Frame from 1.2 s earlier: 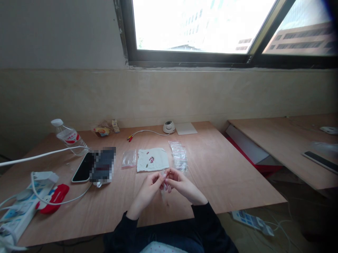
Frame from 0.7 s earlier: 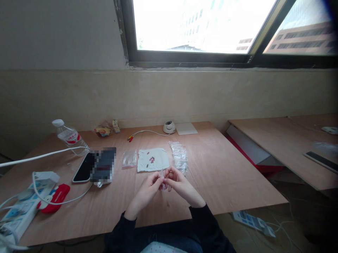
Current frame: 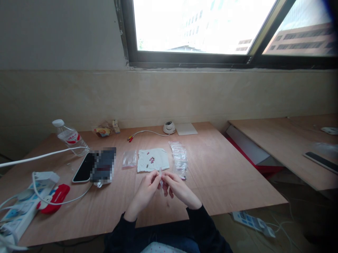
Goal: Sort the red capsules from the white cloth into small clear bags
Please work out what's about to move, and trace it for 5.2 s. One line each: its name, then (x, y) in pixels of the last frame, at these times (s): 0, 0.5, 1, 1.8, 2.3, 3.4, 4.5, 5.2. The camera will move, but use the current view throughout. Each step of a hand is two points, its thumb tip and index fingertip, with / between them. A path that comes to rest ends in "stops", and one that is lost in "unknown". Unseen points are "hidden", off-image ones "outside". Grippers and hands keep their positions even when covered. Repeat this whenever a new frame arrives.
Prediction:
small clear zip bag: (161, 181) (161, 177) (158, 179) (158, 167) (163, 174) (164, 170) (175, 171) (175, 171)
left hand: (162, 175)/(160, 185) (162, 174)/(160, 183) (156, 171)/(155, 174) (154, 173)/(160, 163) (160, 179)/(168, 179) unknown
right hand: (161, 175)/(161, 184) (161, 171)/(164, 180) (160, 172)/(163, 182) (158, 173)/(158, 178) (164, 166)/(160, 167) (154, 174)/(166, 161) (171, 166)/(176, 161) (171, 166)/(177, 161)

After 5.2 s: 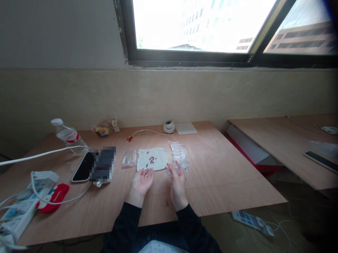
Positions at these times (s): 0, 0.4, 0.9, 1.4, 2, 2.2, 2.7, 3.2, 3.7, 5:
small clear zip bag: (175, 171) (174, 172) (173, 173) (158, 184) (156, 189) (157, 189) (157, 189) (153, 188) (155, 185) (154, 174)
left hand: (145, 170)/(147, 166) (144, 169)/(146, 166) (145, 170)/(147, 164) (153, 166)/(158, 162) (155, 172)/(159, 168) (155, 173)/(159, 168) (155, 168)/(159, 164) (148, 163)/(154, 160) (150, 165)/(156, 160) (155, 170)/(159, 167)
right hand: (170, 166)/(176, 161) (170, 166)/(176, 161) (169, 167)/(171, 162) (155, 179)/(149, 182) (160, 173)/(153, 175) (160, 173)/(154, 176) (157, 179)/(152, 183) (155, 182)/(153, 191) (157, 179)/(157, 187) (164, 171)/(159, 167)

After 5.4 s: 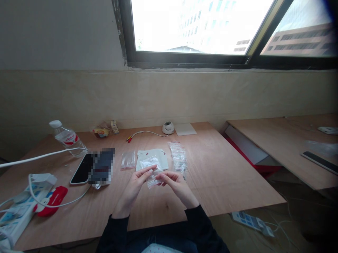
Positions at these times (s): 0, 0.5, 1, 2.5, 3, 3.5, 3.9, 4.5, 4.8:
small clear zip bag: (152, 174) (156, 171) (158, 168) (156, 171) (156, 169) (155, 172) (155, 172) (157, 168) (158, 168)
left hand: (153, 171)/(157, 166) (151, 170)/(146, 161) (156, 173)/(155, 178) stops
right hand: (162, 175)/(156, 178) (164, 172)/(163, 164) (164, 171)/(166, 165) (163, 174)/(164, 177) (162, 176)/(162, 178) (160, 177)/(160, 179) (159, 177)/(159, 179) (162, 175)/(161, 177) (163, 174)/(163, 177)

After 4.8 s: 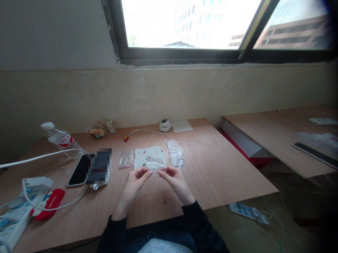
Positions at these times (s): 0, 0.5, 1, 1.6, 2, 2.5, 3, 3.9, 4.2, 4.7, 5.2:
small clear zip bag: (155, 166) (152, 168) (148, 166) (142, 177) (134, 162) (125, 158) stops
left hand: (153, 172)/(153, 174) (150, 172)/(152, 174) (145, 173)/(145, 176) (141, 181)/(137, 186) (132, 169)/(129, 161) (125, 160)/(121, 153) (125, 164)/(124, 158) (124, 167)/(122, 163) (125, 168)/(126, 167) (124, 174)/(126, 166) (124, 175)/(126, 166)
right hand: (159, 171)/(160, 174) (158, 172)/(156, 174) (154, 172)/(151, 173) (149, 173)/(150, 168) (144, 166)/(143, 161) unknown

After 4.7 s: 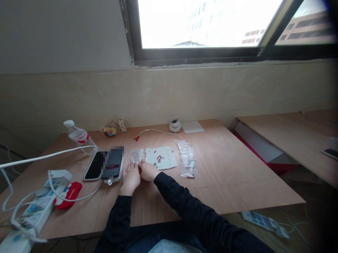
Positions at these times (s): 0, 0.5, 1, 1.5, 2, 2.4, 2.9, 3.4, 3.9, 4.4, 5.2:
small clear zip bag: (187, 171) (187, 171) (187, 171) (187, 171) (187, 171) (187, 171) (186, 170) (187, 172) (178, 176) (174, 175) (174, 178)
handful of red capsules: hidden hidden hidden hidden hidden hidden hidden (187, 177) (182, 181) (178, 183) (175, 184)
left hand: (136, 172)/(137, 164) (136, 172)/(137, 164) (137, 167)/(135, 164) (138, 166)/(134, 161) (138, 167)/(134, 160) (155, 173)/(154, 164) (169, 179)/(168, 170) (177, 184)/(174, 173) (169, 169)/(167, 162) (171, 171)/(172, 169) (174, 174)/(173, 182)
right hand: (141, 173)/(138, 169) (140, 173)/(138, 164) (142, 156)/(140, 156) (136, 152)/(137, 149) (145, 153)/(141, 145) (181, 169)/(183, 161) (185, 170)/(191, 165) (194, 169)/(195, 161) (180, 171)/(178, 172) (178, 168)/(177, 178) (174, 173)/(177, 183)

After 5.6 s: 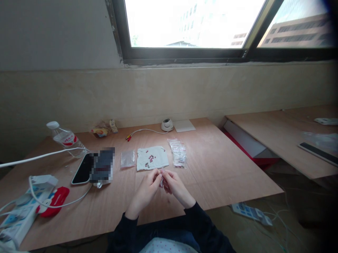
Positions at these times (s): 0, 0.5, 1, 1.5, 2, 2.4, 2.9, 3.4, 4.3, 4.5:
small clear zip bag: (162, 180) (158, 178) (158, 176) (160, 167) (161, 170) (159, 170) (158, 171) (164, 168) (170, 168) (170, 168)
handful of red capsules: hidden hidden hidden hidden hidden hidden (155, 178) (150, 180) (148, 177) (148, 176)
left hand: (163, 174)/(163, 182) (155, 174)/(155, 178) (156, 175)/(162, 171) (157, 174)/(161, 165) (154, 172)/(158, 172) (151, 167)/(158, 165) unknown
right hand: (161, 169)/(163, 181) (160, 174)/(164, 185) (159, 174)/(159, 184) (163, 167)/(160, 167) (164, 164)/(161, 164) (151, 173)/(159, 163) (149, 178)/(160, 161) (156, 174)/(167, 160) (161, 171)/(169, 161) (161, 171)/(170, 160)

